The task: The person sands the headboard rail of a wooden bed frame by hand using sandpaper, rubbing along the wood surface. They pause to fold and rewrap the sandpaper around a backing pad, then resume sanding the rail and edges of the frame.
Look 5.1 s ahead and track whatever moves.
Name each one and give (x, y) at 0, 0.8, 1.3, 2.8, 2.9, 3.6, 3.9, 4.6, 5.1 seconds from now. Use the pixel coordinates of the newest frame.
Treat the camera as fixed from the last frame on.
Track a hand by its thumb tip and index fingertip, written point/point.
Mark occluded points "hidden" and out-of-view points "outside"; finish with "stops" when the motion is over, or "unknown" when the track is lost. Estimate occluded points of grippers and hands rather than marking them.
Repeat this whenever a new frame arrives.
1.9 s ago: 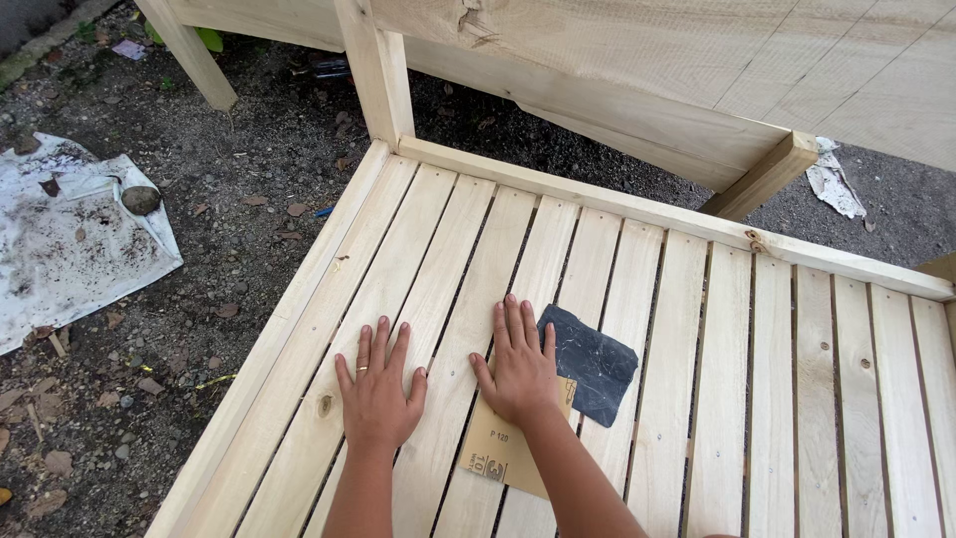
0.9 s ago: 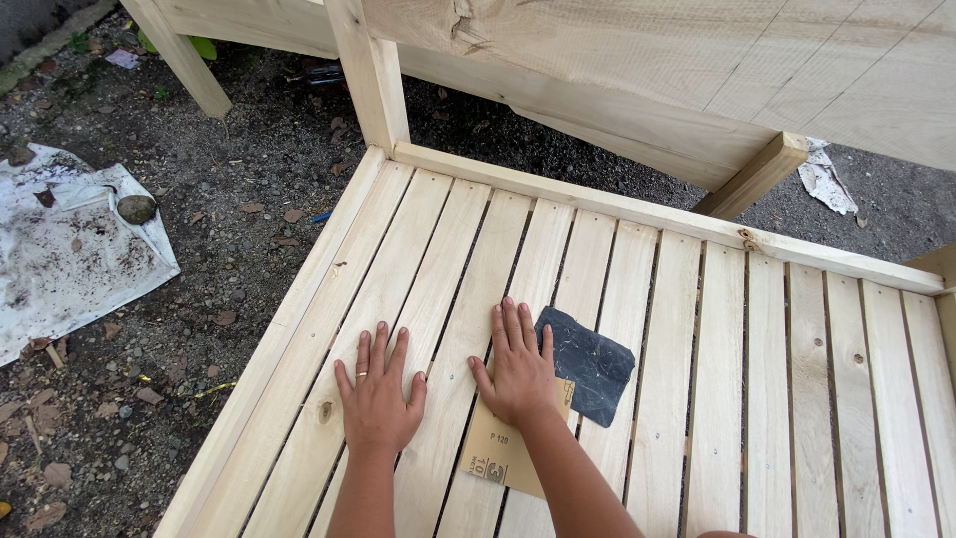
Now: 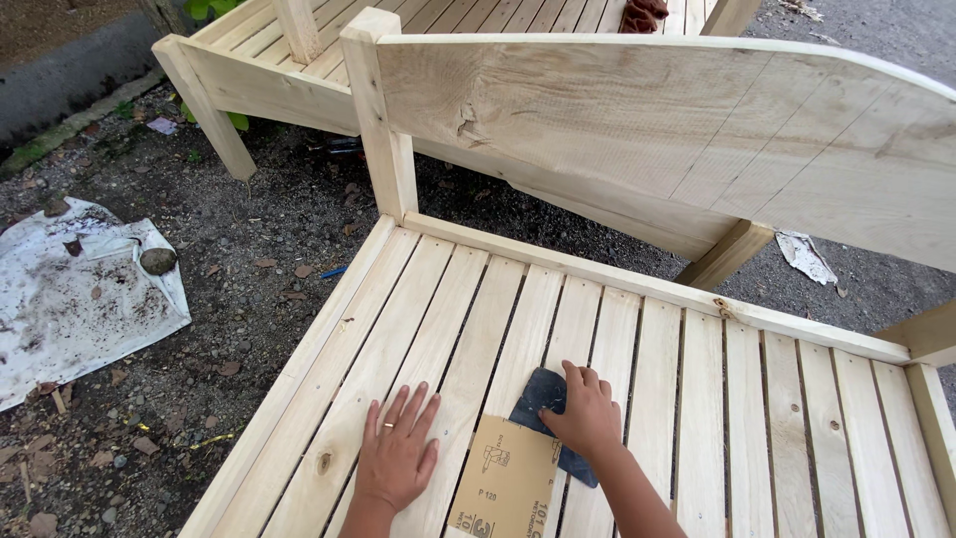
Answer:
black sandpaper sheet with tan backing: (559, 421) (682, 169) (641, 270) (873, 63) (858, 26) (762, 107) (763, 111) (655, 91) (661, 75)
flat tan sandpaper sheet with printed back: (505, 481) (495, 381) (484, 362) (484, 362) (484, 362) hidden hidden hidden hidden
left hand: (441, 437)/(437, 387) (474, 358)/(430, 336) (505, 283)/(464, 181) (531, 174)/(484, 45) (577, 163)/(546, 51) (566, 140)/(587, 86) (572, 144)/(593, 93) (525, 92)/(517, 123) (529, 86)/(520, 116)
right hand: (541, 413)/(563, 360) (664, 221)/(677, 206) (602, 274)/(591, 206) (756, 105)/(757, 17) (761, 81)/outside (719, 140)/(733, 85) (722, 145)/(733, 97) (588, 102)/(615, 94) (583, 97)/(613, 62)

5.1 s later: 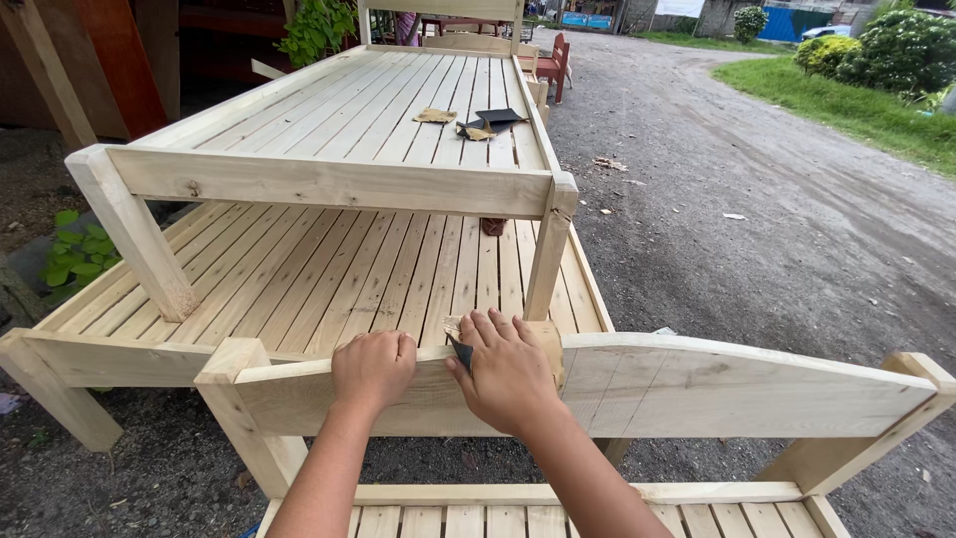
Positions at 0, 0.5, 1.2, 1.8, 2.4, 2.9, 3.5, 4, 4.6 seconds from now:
black sandpaper sheet with tan backing: (505, 348) (451, 369) (462, 373) (398, 377) (461, 363) (482, 365) (462, 354) (533, 354) (458, 354)
left hand: (403, 337)/(402, 359) (348, 322)/(349, 320) (332, 342)/(332, 307) (347, 345)/(344, 306) (356, 348)/(345, 306) (359, 345)/(342, 295) (359, 346)/(338, 300) (379, 351)/(362, 320) (385, 398)/(361, 343)
right hand: (450, 356)/(470, 314) (395, 377)/(416, 342) (411, 380)/(430, 351) (347, 393)/(363, 354) (414, 370)/(432, 349) (419, 374)/(431, 328) (411, 374)/(429, 328) (483, 382)/(496, 328) (410, 379)/(428, 332)

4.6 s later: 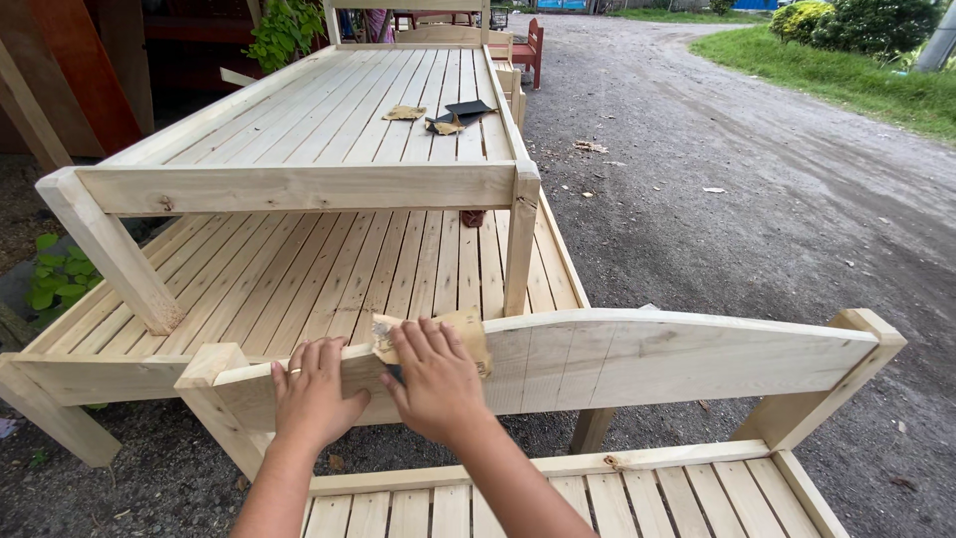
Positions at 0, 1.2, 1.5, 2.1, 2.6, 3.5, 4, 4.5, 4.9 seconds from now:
black sandpaper sheet with tan backing: (433, 342) (759, 342) (509, 331) (674, 328) (670, 333) (653, 328) (619, 325) (545, 336) (502, 341)
left hand: (368, 390)/(341, 340) (500, 368)/(453, 338) (477, 348)/(454, 333) (496, 370)/(448, 340) (493, 371)/(449, 343) (498, 365)/(454, 344) (416, 331)/(400, 333) (421, 332)/(408, 335) (405, 321)/(406, 314)
right hand: (387, 370)/(403, 323) (724, 308)/(721, 311) (482, 335)/(491, 322) (629, 318)/(643, 349) (634, 316)/(634, 295) (619, 316)/(625, 329) (562, 315)/(562, 282) (471, 337)/(470, 297) (432, 346)/(443, 303)

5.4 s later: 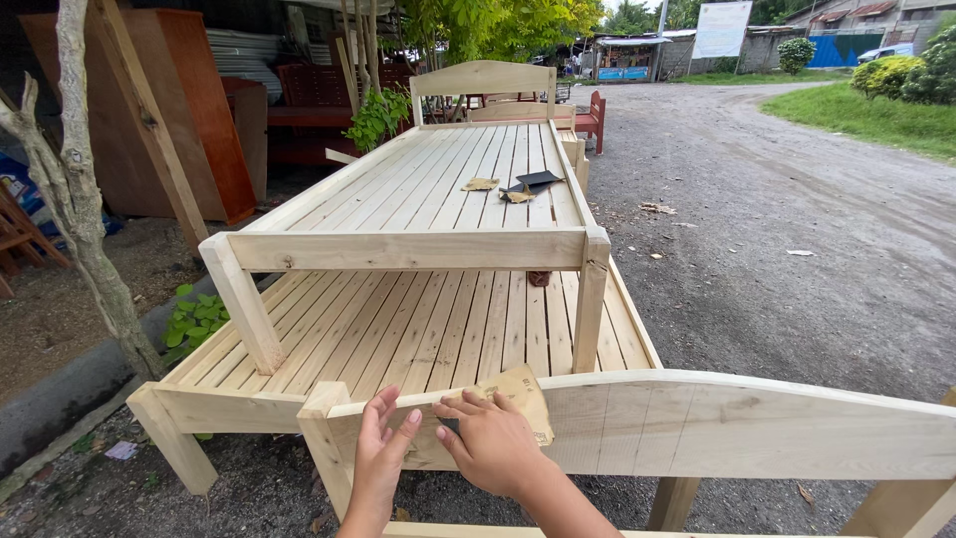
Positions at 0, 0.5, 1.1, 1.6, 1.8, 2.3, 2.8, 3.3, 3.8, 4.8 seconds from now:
black sandpaper sheet with tan backing: (500, 407) (313, 373) (369, 397) (378, 403) (360, 423) (372, 416) (426, 418) (456, 411) (300, 453) (451, 434)
left hand: (415, 413)/(396, 392) (309, 388)/(316, 380) (388, 393)/(387, 405) (414, 394)/(415, 384) (391, 425)/(389, 399) (402, 414)/(404, 394) (451, 428)/(452, 402) (485, 425)/(485, 398) (358, 460)/(332, 402) (471, 447)/(480, 388)
right hand: (443, 433)/(441, 409) (431, 360)/(445, 350) (468, 379)/(495, 407) (466, 379)/(488, 401) (467, 380)/(490, 404) (475, 377)/(488, 390) (529, 354)/(531, 361) stops

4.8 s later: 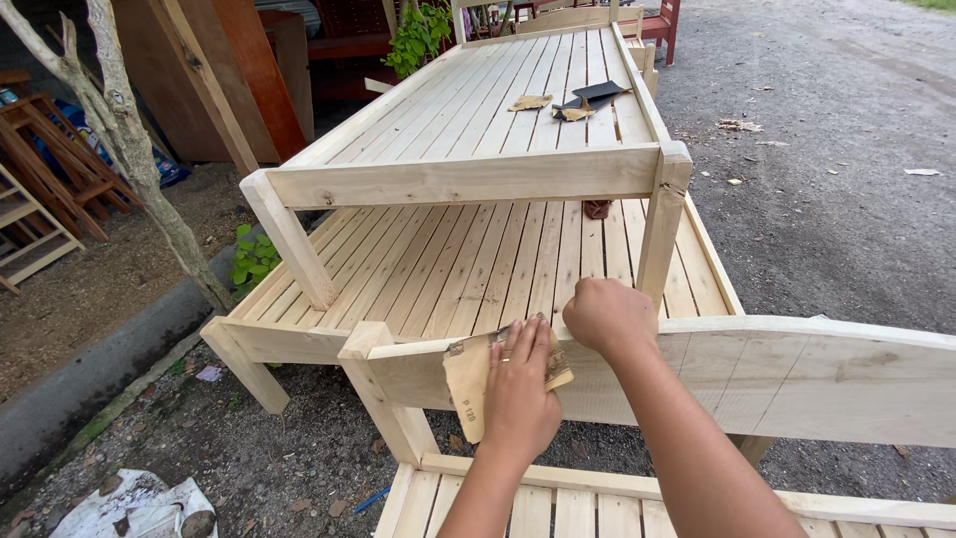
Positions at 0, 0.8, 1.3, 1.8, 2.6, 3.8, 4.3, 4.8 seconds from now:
black sandpaper sheet with tan backing: (499, 377) (370, 390) (406, 380) (340, 384) (342, 380) (340, 387) (354, 394) (363, 383)
left hand: (520, 390)/(530, 330) (411, 383)/(416, 332) (443, 377)/(448, 327) (379, 382)/(381, 339) (388, 377)/(389, 338) (386, 379)/(392, 334) (392, 367)/(395, 337) (413, 364)/(415, 333)
right hand: (583, 303)/(585, 309) (584, 300)/(586, 308) (586, 300)/(587, 309) (582, 301)/(584, 310) (468, 371)/(492, 353) (468, 367)/(481, 342) (536, 317)/(568, 349) (540, 319)/(570, 344)

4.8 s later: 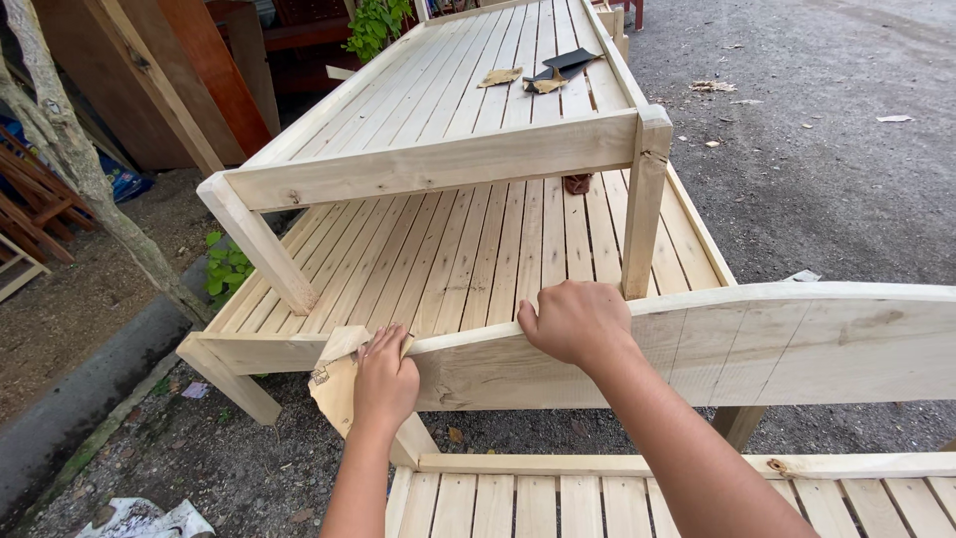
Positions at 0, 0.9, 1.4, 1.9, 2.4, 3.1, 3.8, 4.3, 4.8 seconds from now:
black sandpaper sheet with tan backing: (351, 386) (388, 360) (216, 349) (454, 352) (459, 348) (420, 362) (411, 372) (401, 365) (406, 354)
left hand: (401, 360)/(401, 328) (373, 323)/(349, 309) (258, 299)/(220, 275) (503, 339)/(498, 316) (514, 344)/(508, 317) (470, 355)/(464, 329) (462, 348)/(456, 321) (452, 347)/(454, 323) (460, 328)/(457, 313)
right hand: (528, 302)/(561, 326) (523, 300)/(555, 325) (521, 299)/(553, 325) (528, 298)/(549, 324) (535, 295)/(551, 318) (538, 295)/(551, 309) (536, 298)/(548, 317) stops

